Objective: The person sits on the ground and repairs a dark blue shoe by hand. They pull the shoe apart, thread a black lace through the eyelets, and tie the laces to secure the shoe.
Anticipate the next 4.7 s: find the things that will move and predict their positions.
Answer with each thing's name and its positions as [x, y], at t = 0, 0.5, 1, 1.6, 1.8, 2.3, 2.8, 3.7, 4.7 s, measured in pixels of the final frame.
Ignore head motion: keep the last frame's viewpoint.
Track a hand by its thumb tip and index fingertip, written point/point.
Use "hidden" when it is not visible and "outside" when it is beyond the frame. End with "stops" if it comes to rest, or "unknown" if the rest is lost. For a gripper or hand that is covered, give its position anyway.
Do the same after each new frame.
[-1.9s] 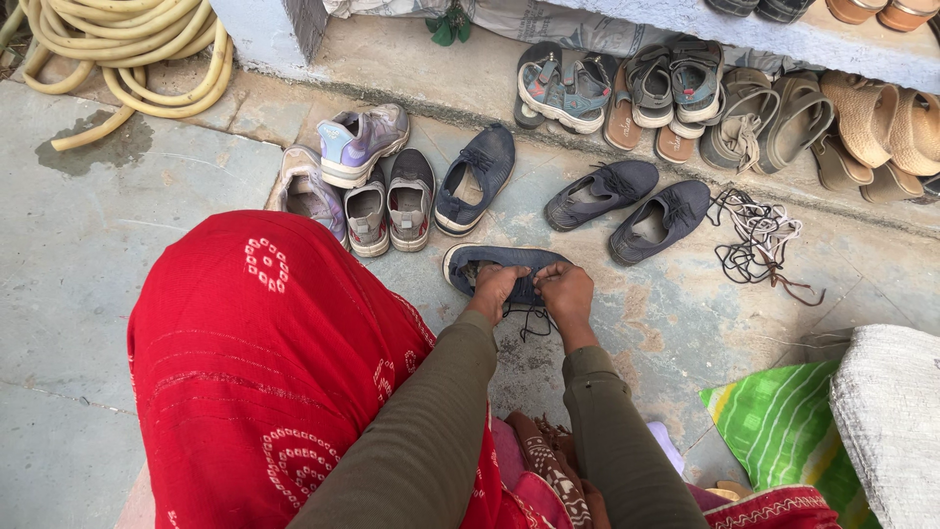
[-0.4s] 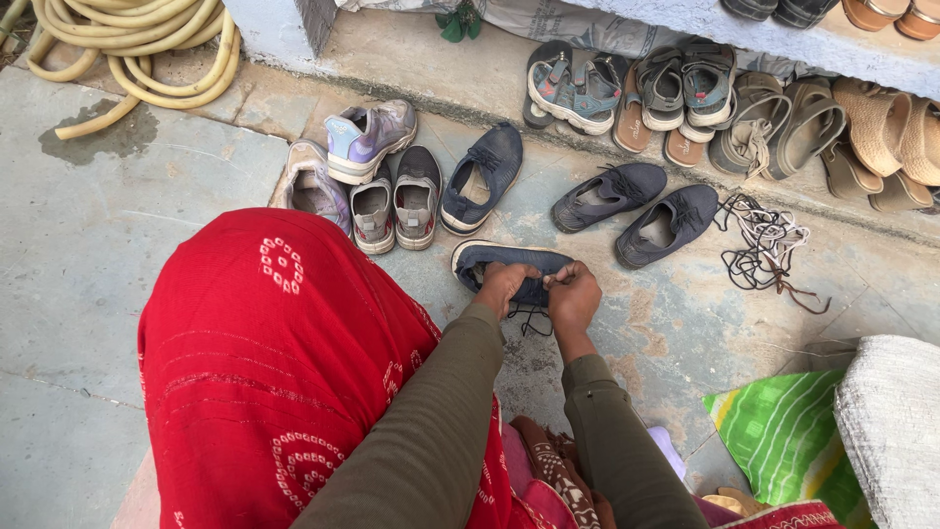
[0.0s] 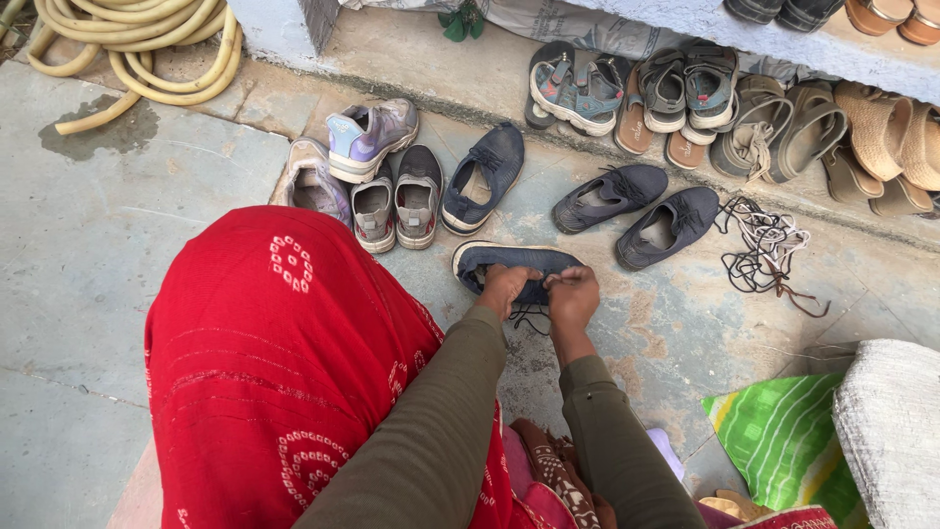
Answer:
black shoelace: [532, 314] [533, 314] [542, 311] [588, 225] [594, 221] [598, 220] [578, 238] [591, 279] [559, 272]
left hand: [541, 273]/[512, 275] [538, 274]/[510, 274] [536, 277]/[517, 277] [538, 269]/[513, 271] [550, 284]/[545, 280] [544, 280]/[543, 277] [536, 289]/[530, 268] [544, 293]/[523, 266] [550, 304]/[529, 293]
right hand: [552, 278]/[562, 274] [548, 276]/[548, 264] [558, 247]/[559, 247] [694, 128]/[691, 129] [686, 124]/[686, 125] [686, 121]/[686, 119] [640, 163]/[640, 160] [619, 228]/[618, 230] [561, 266]/[563, 278]

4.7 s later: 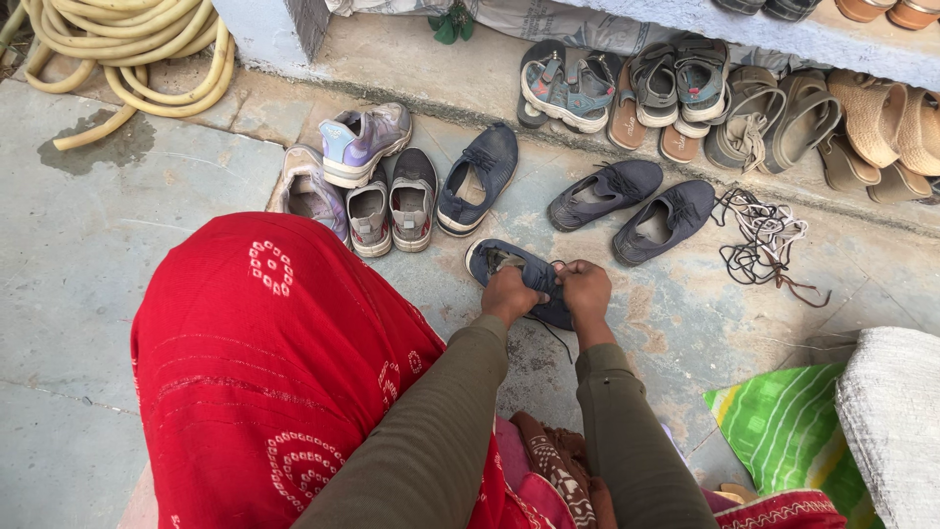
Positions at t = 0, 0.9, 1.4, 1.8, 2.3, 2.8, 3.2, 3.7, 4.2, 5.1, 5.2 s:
black shoelace: [555, 270] [562, 285] [555, 284] [562, 279] [559, 284] [558, 279] [557, 279] [556, 281] [554, 294] stops
right hand: [556, 264]/[559, 276] [604, 265]/[596, 257] [559, 278]/[564, 284] [568, 278]/[569, 286] [600, 264]/[591, 244] [560, 300]/[561, 301] [561, 299]/[563, 302] [559, 302]/[557, 304] [554, 302]/[556, 304] stops

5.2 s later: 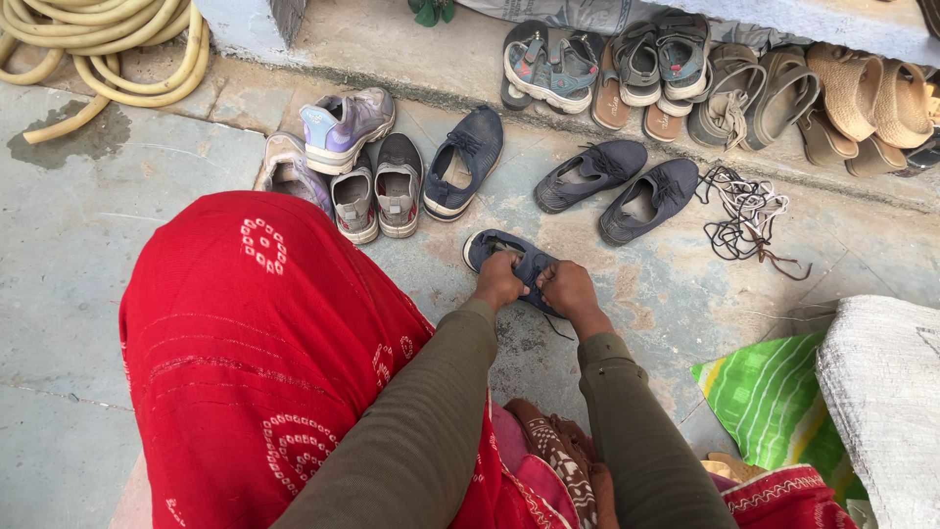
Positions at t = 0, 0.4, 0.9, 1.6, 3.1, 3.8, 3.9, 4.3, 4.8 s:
black shoelace: [539, 279] [537, 282] [533, 289] [568, 219] [538, 307] stops
left hand: [529, 291]/[519, 263] [529, 287]/[519, 268] [531, 280]/[524, 268] [529, 259]/[510, 243] [533, 260]/[526, 250] [535, 253]/[537, 258] [533, 249]/[530, 256] [533, 258]/[533, 263] [532, 263]/[528, 266]
right hand: [540, 282]/[542, 286] [532, 283]/[541, 280] [533, 284]/[535, 280] [638, 140]/[646, 146] [548, 260]/[547, 261] [544, 267]/[546, 271] stops

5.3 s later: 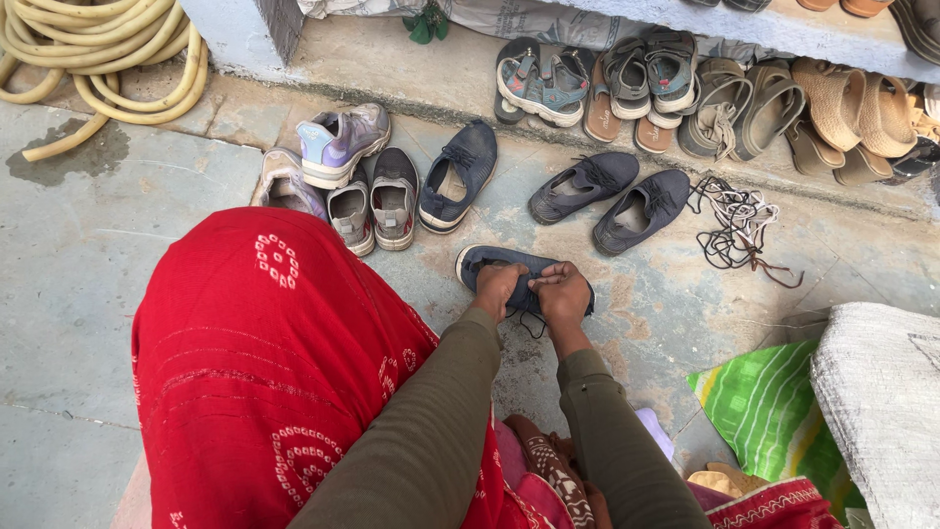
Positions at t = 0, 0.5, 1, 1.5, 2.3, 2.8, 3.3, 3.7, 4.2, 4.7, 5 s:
dark blue shoe with white sole: [526, 278] [527, 267] [494, 166] [512, 81] [603, 85] [636, 57] [589, 98] [519, 211] [513, 281] [507, 288] [504, 283]
black shoelace: [529, 319] [527, 301] [498, 230] [497, 177] [556, 157] [569, 145] [550, 173] [613, 149] [543, 260] [506, 276] [511, 274]
left hand: [526, 268]/[521, 271] [527, 254]/[526, 258] [508, 145]/[499, 161] [536, 65]/[534, 78] [589, 61]/[589, 82] [619, 81]/[603, 97] [591, 99]/[559, 107] [524, 170]/[517, 162] [518, 256]/[507, 249] [489, 271]/[487, 264] [518, 335]/[505, 317]
right hand: [531, 284]/[545, 275] [541, 269]/[550, 263] [516, 173]/[536, 165] [527, 126]/[536, 119] [606, 100]/[638, 111] [627, 95]/[678, 105] [602, 105]/[614, 106] [774, 96]/[773, 102] [639, 134]/[639, 134] [514, 268]/[514, 252] [516, 275]/[513, 261]

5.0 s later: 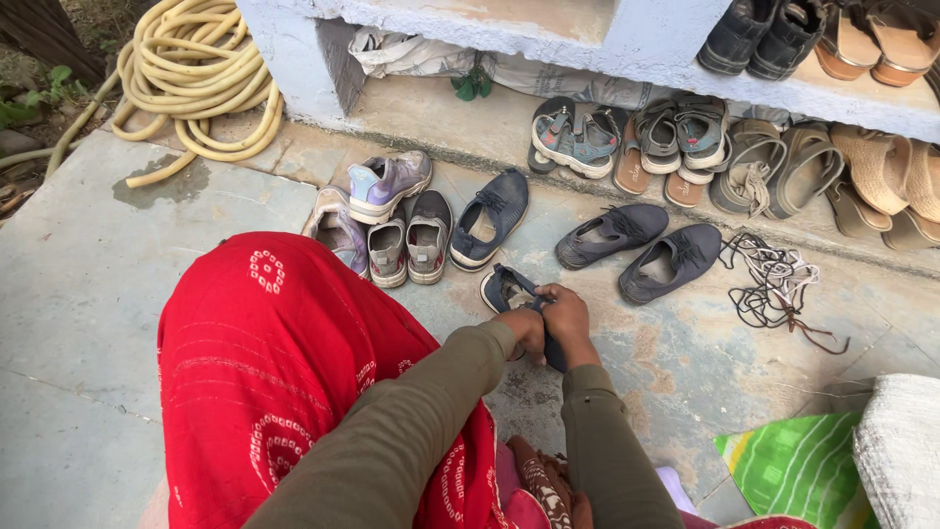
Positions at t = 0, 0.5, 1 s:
dark blue shoe with white sole: [529, 312] [532, 321] [568, 312]
black shoelace: [536, 303] [542, 306] [550, 248]
left hand: [539, 363]/[527, 345] [526, 297]/[526, 291] [575, 318]/[573, 326]
right hand: [541, 304]/[539, 290] [555, 293]/[550, 296] [564, 246]/[556, 250]

